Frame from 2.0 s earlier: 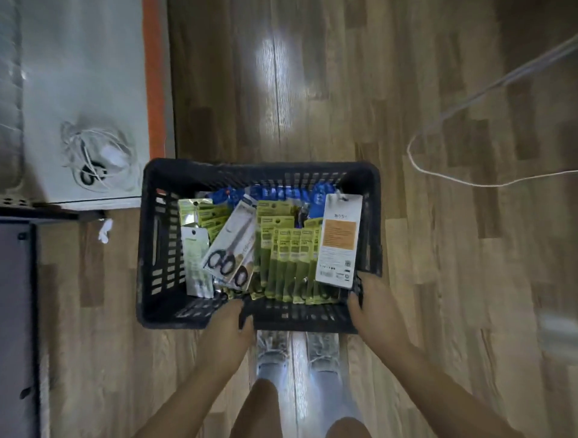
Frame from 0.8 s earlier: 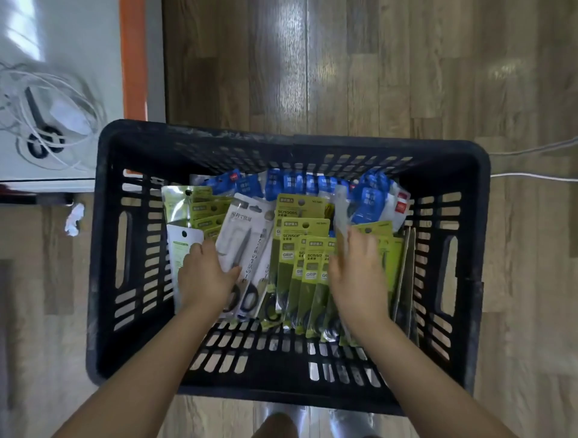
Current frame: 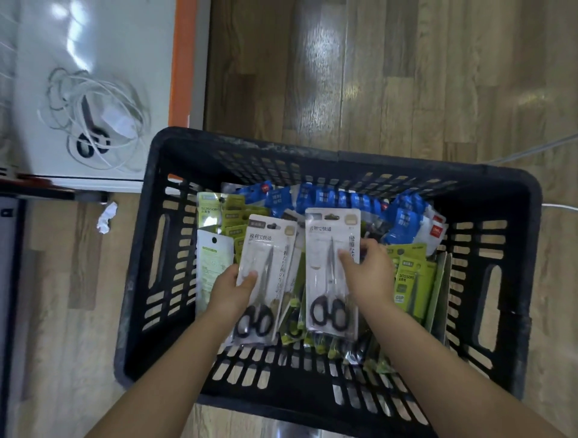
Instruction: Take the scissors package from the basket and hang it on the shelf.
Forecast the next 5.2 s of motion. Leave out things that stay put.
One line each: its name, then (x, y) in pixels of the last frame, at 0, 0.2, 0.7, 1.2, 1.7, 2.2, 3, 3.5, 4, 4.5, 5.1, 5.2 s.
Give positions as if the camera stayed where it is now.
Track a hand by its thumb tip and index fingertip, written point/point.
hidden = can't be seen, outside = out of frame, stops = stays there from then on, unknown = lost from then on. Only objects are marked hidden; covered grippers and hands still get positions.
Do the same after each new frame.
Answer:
white-carded scissors package: (263, 279) (235, 285) hidden hidden hidden hidden hidden hidden hidden hidden hidden hidden
left hand: (253, 269)/(255, 267) (225, 271)/(228, 272) unknown

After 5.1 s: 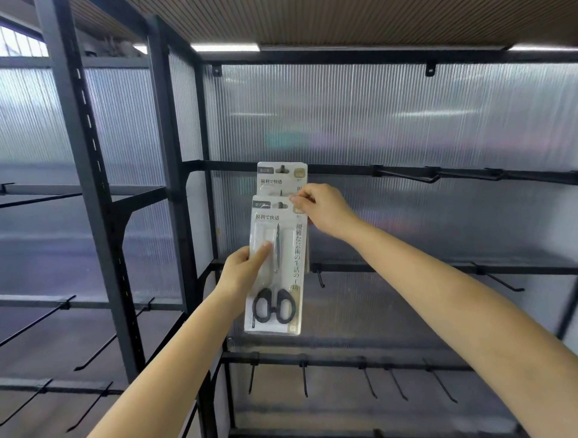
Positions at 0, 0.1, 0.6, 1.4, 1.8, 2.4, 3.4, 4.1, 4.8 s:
white-carded scissors package: (276, 265) (277, 258) (283, 222) (282, 218) (282, 220) (281, 221) hidden hidden hidden
left hand: (269, 239)/(263, 257) (273, 234)/(267, 253) (268, 239)/(267, 246) (268, 236)/(262, 245) (268, 238)/(262, 249) (265, 240)/(252, 234) outside outside outside
right hand: (290, 196)/(295, 207) (290, 190)/(295, 201) (293, 155)/(297, 163) (295, 159)/(298, 162) (292, 164)/(291, 165) (304, 199)/(303, 172) outside unknown

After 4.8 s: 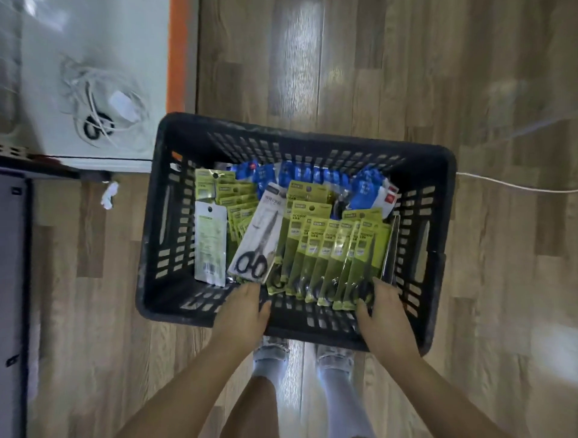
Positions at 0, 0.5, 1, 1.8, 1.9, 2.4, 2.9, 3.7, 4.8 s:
white-carded scissors package: (259, 235) (259, 235) (257, 241) (325, 226) (334, 225) (329, 241) (329, 239) (199, 208) hidden
green-carded scissors package: (210, 243) (212, 230) (211, 231) (226, 230) (238, 234) (254, 247) (253, 248) (112, 241) hidden
left hand: (267, 293)/(260, 290) (230, 243)/(211, 237) (223, 247)/(202, 235) (217, 219)/(219, 218) (231, 224)/(231, 220) (236, 245)/(228, 244) (254, 236)/(246, 235) (64, 237)/(95, 236) unknown
right hand: (361, 297)/(372, 272) (298, 255)/(304, 231) (254, 214)/(266, 176) (287, 181)/(288, 183) (294, 195)/(294, 193) (338, 206)/(358, 194) (321, 232)/(339, 219) (186, 156)/(182, 166) unknown

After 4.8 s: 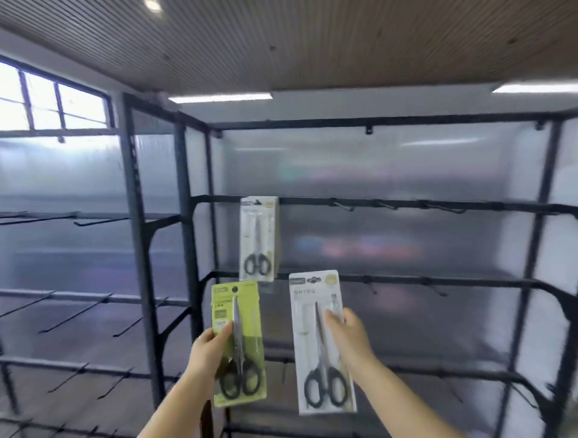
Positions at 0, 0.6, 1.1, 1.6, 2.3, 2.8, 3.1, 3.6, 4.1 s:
white-carded scissors package: (322, 341) (259, 273) (256, 240) stops
green-carded scissors package: (238, 343) (202, 308) (205, 282) (210, 288) (266, 279) (333, 283) (346, 250) (350, 247) (338, 238)
left hand: (233, 320)/(235, 337) (197, 289)/(199, 299) (201, 266)/(204, 274) (206, 273)/(209, 279) (263, 264)/(266, 268) (330, 271)/(334, 278) (335, 254)/(334, 262) (334, 256)/(336, 259) (325, 245)/(326, 249)
right hand: (328, 311)/(324, 316) (264, 251)/(265, 259) (263, 219)/(264, 225) (265, 223)/(270, 234) (280, 232)/(285, 230) (343, 243)/(343, 243) (353, 211)/(352, 210) (356, 206)/(356, 204) (355, 208)/(349, 201)

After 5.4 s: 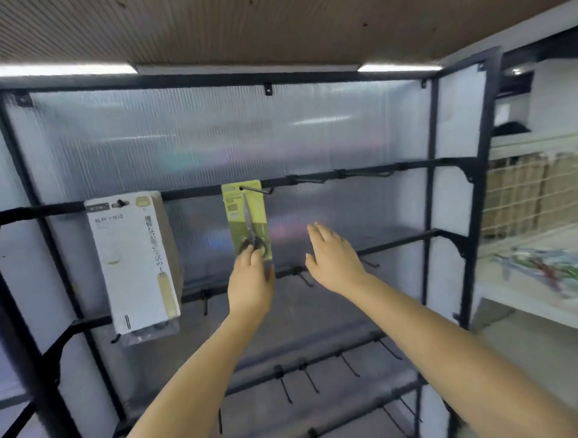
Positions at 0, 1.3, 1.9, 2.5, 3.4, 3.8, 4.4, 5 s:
left hand: (267, 264)/(258, 251) outside outside outside outside outside outside outside
right hand: (307, 250)/(309, 220) outside outside outside outside outside outside outside

